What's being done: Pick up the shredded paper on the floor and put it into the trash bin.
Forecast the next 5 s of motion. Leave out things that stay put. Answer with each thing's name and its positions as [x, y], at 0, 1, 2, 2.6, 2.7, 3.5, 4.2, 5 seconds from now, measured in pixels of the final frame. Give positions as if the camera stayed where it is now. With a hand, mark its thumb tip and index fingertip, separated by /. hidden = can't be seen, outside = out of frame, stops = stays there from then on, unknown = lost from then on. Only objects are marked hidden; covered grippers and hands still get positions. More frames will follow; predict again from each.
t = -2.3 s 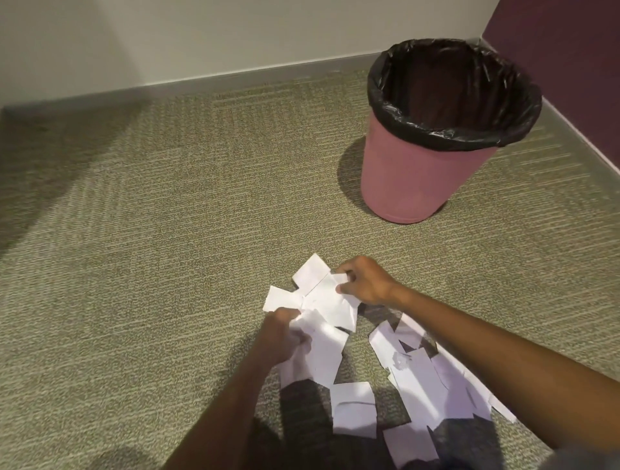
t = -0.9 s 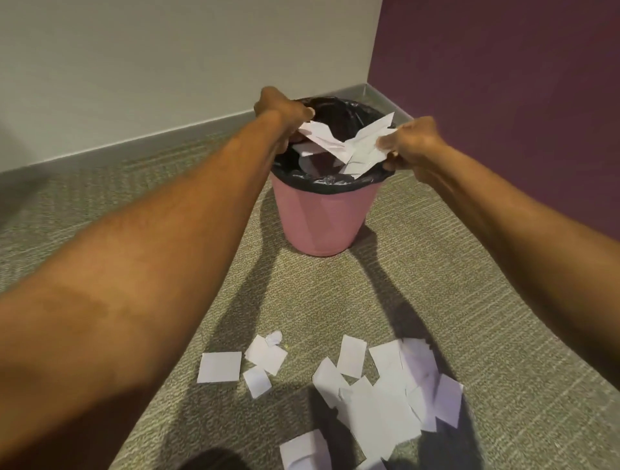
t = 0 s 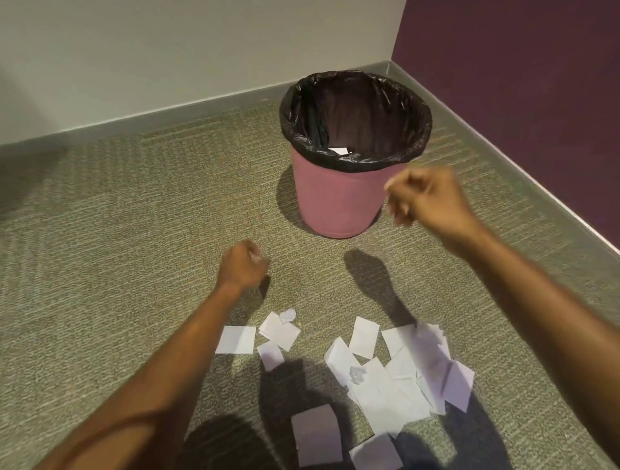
small bunch of white paper scraps: [280, 329] [293, 360] [307, 276] [356, 102] hidden hidden hidden hidden
bunch of white paper scraps: [353, 349] [336, 365] [357, 272] [382, 128] [378, 142] hidden hidden hidden
small bunch of white paper scraps: hidden hidden [340, 408] [340, 408] [340, 408] [324, 423] [329, 427] [328, 429]
bunch of large white paper scraps: [384, 397] [384, 397] [384, 397] [384, 397] [384, 397] [350, 411] [350, 416] [350, 408]
left hand: [272, 266]/[261, 261] [281, 368]/[293, 348] [302, 270]/[301, 261] [359, 102]/[344, 94] [362, 104]/[349, 95] [336, 438]/[326, 381] outside/[320, 404] [323, 429]/[333, 409]
right hand: [390, 203]/[386, 207] [357, 381]/[327, 353] [350, 269]/[345, 255] [386, 118]/[385, 113] [387, 111]/[381, 111] [343, 420]/[333, 353] [371, 419]/[343, 381] [366, 391]/[344, 376]

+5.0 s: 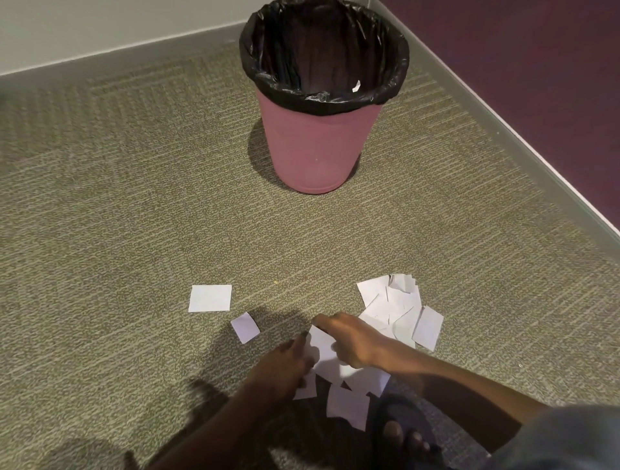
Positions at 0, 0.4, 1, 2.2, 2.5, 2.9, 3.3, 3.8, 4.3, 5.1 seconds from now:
small bunch of white paper scraps: [305, 373] [305, 364] [292, 268] [279, 36] hidden hidden hidden hidden hidden hidden
bunch of large white paper scraps: [326, 354] [327, 349] [360, 271] [362, 16] [370, 15] [338, 81] stops
bunch of white paper scraps: [210, 298] [210, 298] [210, 298] [210, 298] [210, 298] [210, 298] [220, 293] [232, 296] [288, 301] [376, 310]
bunch of white paper scraps: [400, 308] [400, 308] [400, 308] [400, 308] [400, 308] [400, 308] [397, 312] [395, 313] [388, 314] [405, 326]
left hand: [301, 374]/[310, 356] [306, 343]/[305, 339] [298, 261]/[281, 258] outside/[284, 11] outside/[281, 19] [213, 149]/[213, 156] [244, 302]/[215, 275] [234, 302]/[225, 285] [216, 303]/[222, 305] [381, 368]/[376, 301]
right hand: [341, 338]/[320, 325] [336, 334]/[336, 331] [378, 259]/[376, 252] [387, 26]/[404, 12] [374, 31]/[380, 26] [351, 71]/[342, 71] [370, 288]/[369, 259] [382, 321]/[388, 280] [383, 300]/[378, 291] [389, 358]/[412, 307]

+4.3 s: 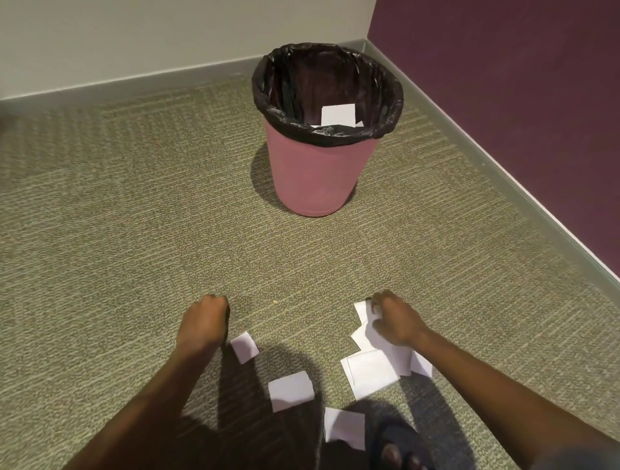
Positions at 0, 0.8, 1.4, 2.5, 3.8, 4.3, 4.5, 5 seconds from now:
bunch of white paper scraps: [290, 320] [376, 329] [383, 336] [365, 98] hidden hidden hidden hidden
bunch of white paper scraps: [386, 334] [400, 347] [399, 340] [454, 128] hidden hidden hidden hidden
bunch of white paper scraps: hidden hidden hidden [380, 323] [380, 323] [378, 330] [376, 331] [381, 336]
white paper piece: hidden hidden hidden [412, 328] [412, 328] [403, 334] [400, 333] [398, 331]
left hand: [217, 322]/[223, 323] [379, 389]/[373, 321] [370, 339]/[368, 345] [345, 112]/[334, 90] [349, 184]/[329, 199] [372, 360]/[380, 298] [361, 384]/[363, 314] [372, 337]/[381, 312]
right hand: [380, 321]/[375, 312] [387, 379]/[408, 328] [400, 355]/[391, 338] [430, 130]/[431, 128] [398, 166]/[390, 166] [396, 346]/[393, 303] [399, 350]/[392, 305] [397, 347]/[391, 317]

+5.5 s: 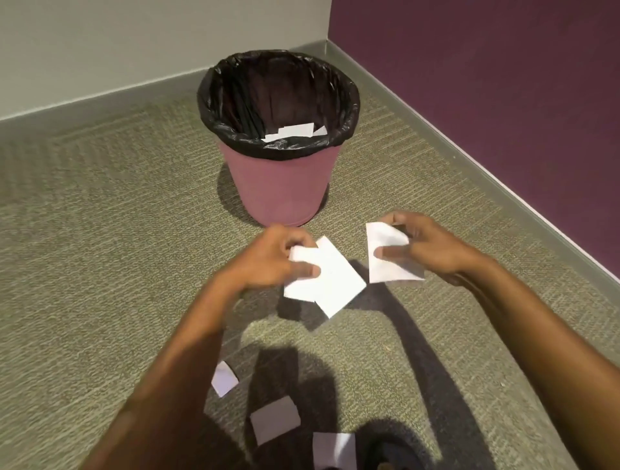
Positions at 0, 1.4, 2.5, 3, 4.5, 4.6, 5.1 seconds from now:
white paper piece: [275, 420] [275, 420] [285, 422] [293, 431] [229, 321] [232, 275] [280, 94]
white paper piece: [334, 451] [334, 451] [314, 461] [308, 442] [272, 312] [274, 267] [316, 77]
small white paper square: [224, 379] [224, 379] [224, 379] [224, 379] hidden hidden [257, 93]
left hand: [313, 261]/[312, 250] [227, 100]/[231, 119] [282, 442]/[272, 406] [287, 436]/[285, 426] [243, 327]/[233, 320] [252, 274]/[238, 263] [272, 130]/[259, 116]
right hand: [377, 248]/[375, 231] [307, 126]/[301, 128] [334, 459]/[335, 452] [330, 452]/[330, 454] [282, 300]/[269, 283] [288, 248]/[282, 226] [314, 66]/[332, 56]

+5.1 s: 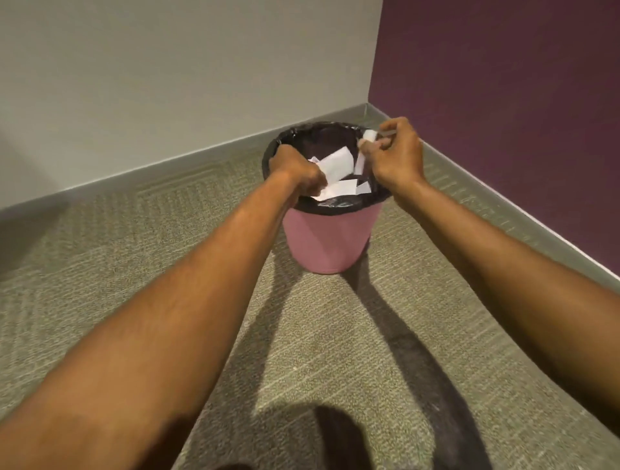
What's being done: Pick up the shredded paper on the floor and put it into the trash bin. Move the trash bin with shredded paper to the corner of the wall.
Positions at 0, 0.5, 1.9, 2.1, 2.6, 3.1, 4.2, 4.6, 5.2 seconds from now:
pink trash bin with black liner: [328, 198] [328, 198] [335, 163] [342, 80] hidden hidden outside outside outside
left hand: [324, 191]/[313, 179] [280, 167]/[280, 160] [272, 153]/[272, 150] [246, 39]/[262, 67] unknown
right hand: [363, 139]/[377, 131] [388, 159]/[386, 159] [410, 139]/[418, 143] [447, 64]/[463, 67] unknown

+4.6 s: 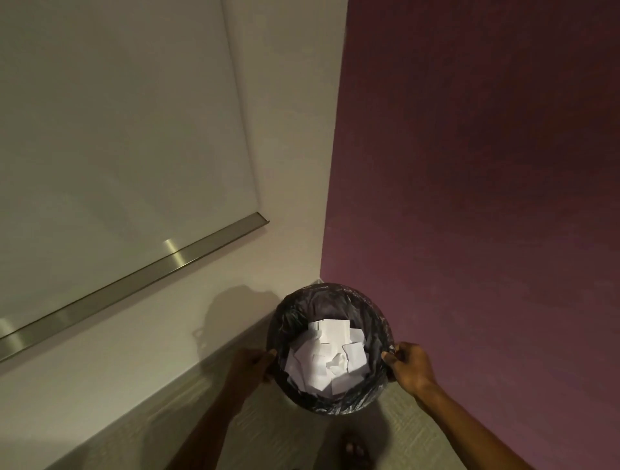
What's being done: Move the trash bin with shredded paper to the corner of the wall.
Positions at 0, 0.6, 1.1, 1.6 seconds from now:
pink trash bin with black liner: [330, 349] [322, 312] [318, 318] [317, 319]
left hand: [274, 353]/[276, 370] [286, 323]/[286, 334] [289, 329]/[288, 337] [290, 328]/[290, 336]
right hand: [384, 355]/[384, 361] [358, 314]/[358, 316] [350, 322]/[352, 324] [347, 324]/[350, 327]

